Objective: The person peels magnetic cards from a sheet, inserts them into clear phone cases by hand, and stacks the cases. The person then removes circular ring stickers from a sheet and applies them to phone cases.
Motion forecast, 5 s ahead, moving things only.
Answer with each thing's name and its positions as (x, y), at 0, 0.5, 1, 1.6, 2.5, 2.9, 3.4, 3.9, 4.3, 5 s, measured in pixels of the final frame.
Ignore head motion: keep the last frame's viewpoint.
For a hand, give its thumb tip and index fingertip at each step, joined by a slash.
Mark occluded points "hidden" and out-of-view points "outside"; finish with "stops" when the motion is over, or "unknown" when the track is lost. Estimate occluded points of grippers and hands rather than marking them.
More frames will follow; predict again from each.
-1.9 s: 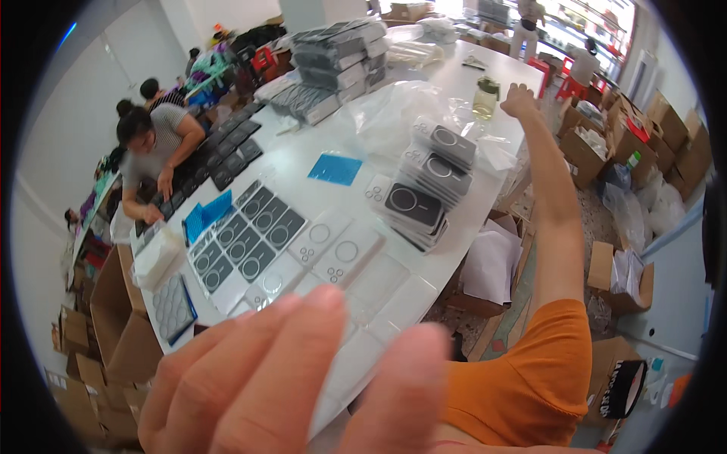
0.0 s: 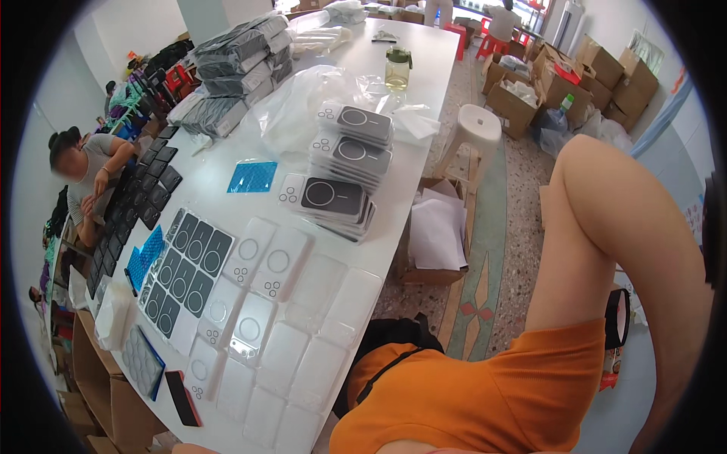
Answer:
black magnetic card with white ring: (165, 313) (165, 313) (165, 313) (165, 313) (165, 313) (165, 313) (173, 316) (173, 316) (170, 317) (174, 340)

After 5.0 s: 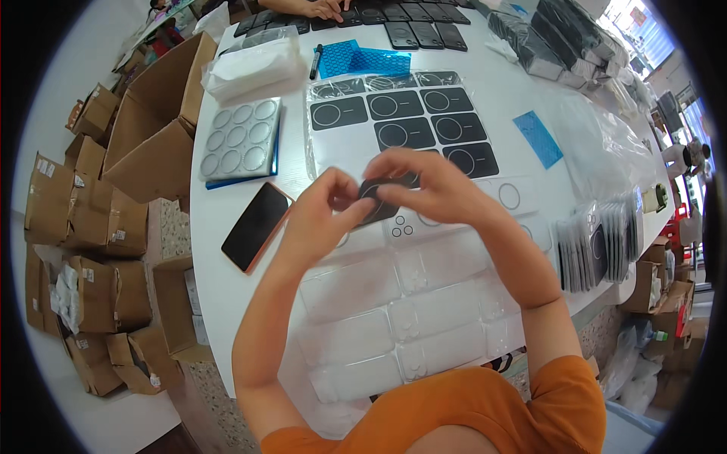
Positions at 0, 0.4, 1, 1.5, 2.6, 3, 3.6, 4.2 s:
black magnetic card with white ring: (384, 197) (343, 230) (340, 226) (331, 229) (332, 232) (335, 232) stops
left hand: (367, 201)/(349, 190) (314, 232)/(301, 228) (329, 273)/(307, 225) (334, 275)/(308, 237) (339, 273)/(332, 224) (354, 266)/(339, 220) (358, 265)/(347, 215) (357, 264)/(346, 215)
right hand: (388, 189)/(374, 170) (393, 204)/(391, 201) (388, 213)/(391, 215) (382, 217)/(384, 219) (383, 223)/(386, 221) (381, 224)/(386, 222) (386, 223)/(392, 221) (377, 226)/(382, 224)

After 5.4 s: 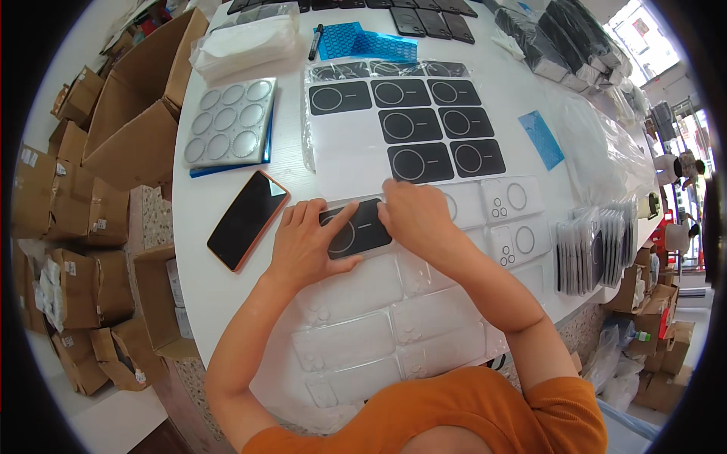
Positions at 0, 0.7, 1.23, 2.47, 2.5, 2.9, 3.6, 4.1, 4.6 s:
black magnetic card with white ring: (356, 229) (405, 283) (442, 334) (439, 336) (440, 335) (439, 335) (443, 334) (439, 335) (452, 349)
clear phone case with camera rings: (346, 232) (384, 276) (426, 329) (428, 331) (428, 331) (426, 330) (428, 333) (429, 329) (443, 341)
left hand: (354, 258)/(356, 205) (380, 298)/(366, 263) (425, 353)/(416, 326) (418, 348)/(415, 326) (419, 349)/(416, 326) (419, 349)/(411, 323) (430, 354)/(419, 326) (410, 340)/(412, 319) (431, 352)/(427, 324)
right hand: (388, 208)/(396, 201) (465, 269)/(443, 259) (472, 311)/(463, 312) (482, 325)/(465, 319) (482, 324)/(464, 318) (479, 326)/(463, 314) (475, 306)/(463, 306) (482, 324)/(460, 318) (473, 325)/(465, 328)

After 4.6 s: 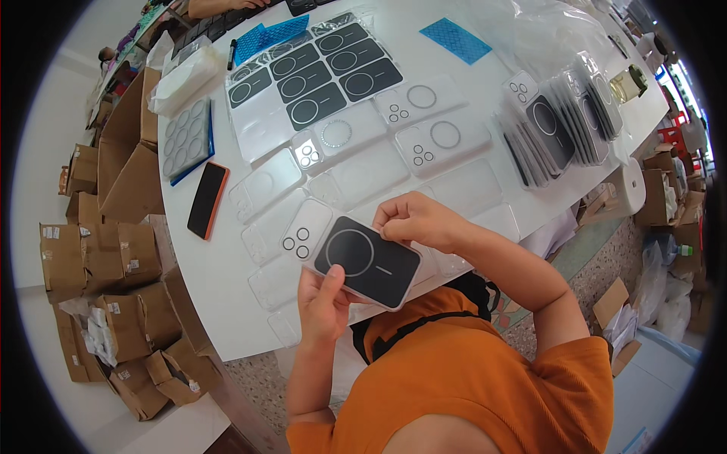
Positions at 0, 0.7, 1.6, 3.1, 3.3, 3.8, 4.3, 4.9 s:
black magnetic card with white ring: (367, 262) (378, 265) (363, 222) (368, 221) (369, 221) (358, 214) (354, 218) (393, 284)
clear phone case with camera rings: (352, 253) (365, 250) (359, 209) (362, 207) (363, 208) (353, 203) (344, 208) (389, 299)
left hand: (333, 263)/(333, 239) (345, 245)/(341, 231) (350, 249)/(365, 244) (358, 247)/(371, 240) (359, 247)/(372, 242) (346, 242)/(362, 233) (355, 251)/(362, 233) (383, 267)/(392, 266)
right hand: (384, 233)/(382, 238) (372, 229)/(382, 217) (405, 243)/(381, 186) (413, 248)/(377, 182) (417, 247)/(376, 184) (409, 233)/(380, 219) (407, 230)/(380, 221) (390, 225)/(367, 227)

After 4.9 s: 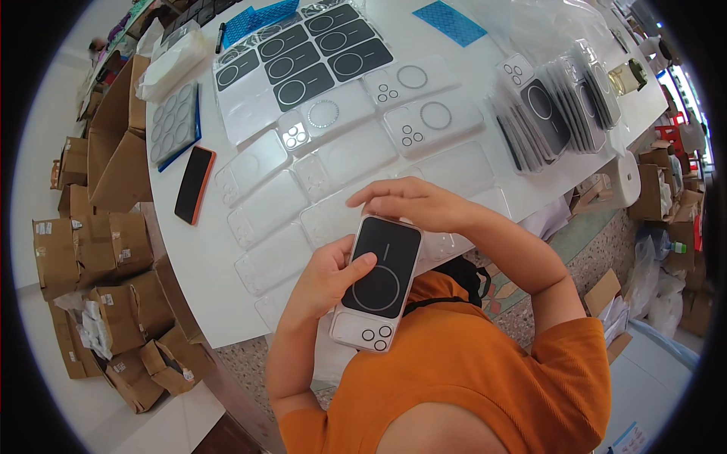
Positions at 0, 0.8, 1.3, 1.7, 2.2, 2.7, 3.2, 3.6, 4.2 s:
black magnetic card with white ring: (381, 268) (385, 283) (384, 294) (384, 294) (375, 280) (388, 251) (415, 233) (415, 235) (415, 240)
clear phone case with camera rings: (376, 284) (377, 300) (375, 310) (374, 310) (367, 295) (387, 269) (426, 248) (427, 250) (427, 254)
left hand: (369, 250)/(380, 249) (380, 264)/(390, 260) (383, 273)/(389, 271) (385, 275)/(388, 273) (375, 259)/(380, 255) (353, 213)/(363, 202) (355, 211)/(366, 207) (360, 218)/(373, 212) (359, 225)/(371, 219)
right hand: (377, 207)/(354, 209) (387, 229)/(387, 236) (385, 237)/(395, 245) (386, 242)/(396, 248) (398, 237)/(390, 243) (387, 200)/(383, 207) (401, 180)/(390, 184) (400, 186)/(389, 191) (396, 192)/(386, 195)

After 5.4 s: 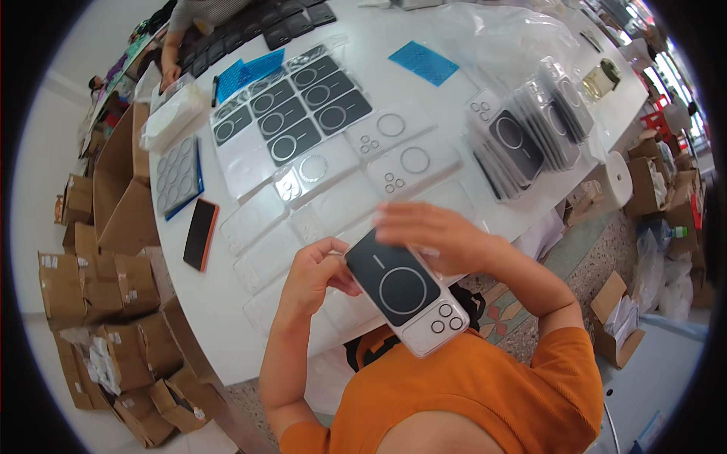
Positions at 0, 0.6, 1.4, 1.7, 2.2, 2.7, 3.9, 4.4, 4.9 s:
black magnetic card with white ring: (392, 276) (510, 134) (516, 140) stops
clear phone case with camera rings: (406, 289) (499, 124) (508, 130) stops
black magnetic card with white ring: (293, 142) (293, 142) (293, 142) (293, 142) (293, 142) (293, 142) (293, 142) (292, 148) (321, 73)
left hand: (338, 260)/(352, 256) (305, 210)/(322, 209) (261, 158)/(254, 138) (261, 157)/(254, 138) unknown
right hand: (415, 247)/(382, 234) (492, 145)/(506, 113) (290, 162)/(270, 151) (289, 160)/(270, 151) (285, 158)/(271, 153) (284, 151)/(274, 150) (282, 150)/(276, 151) (278, 151)/(271, 150) (334, 60)/(329, 49)

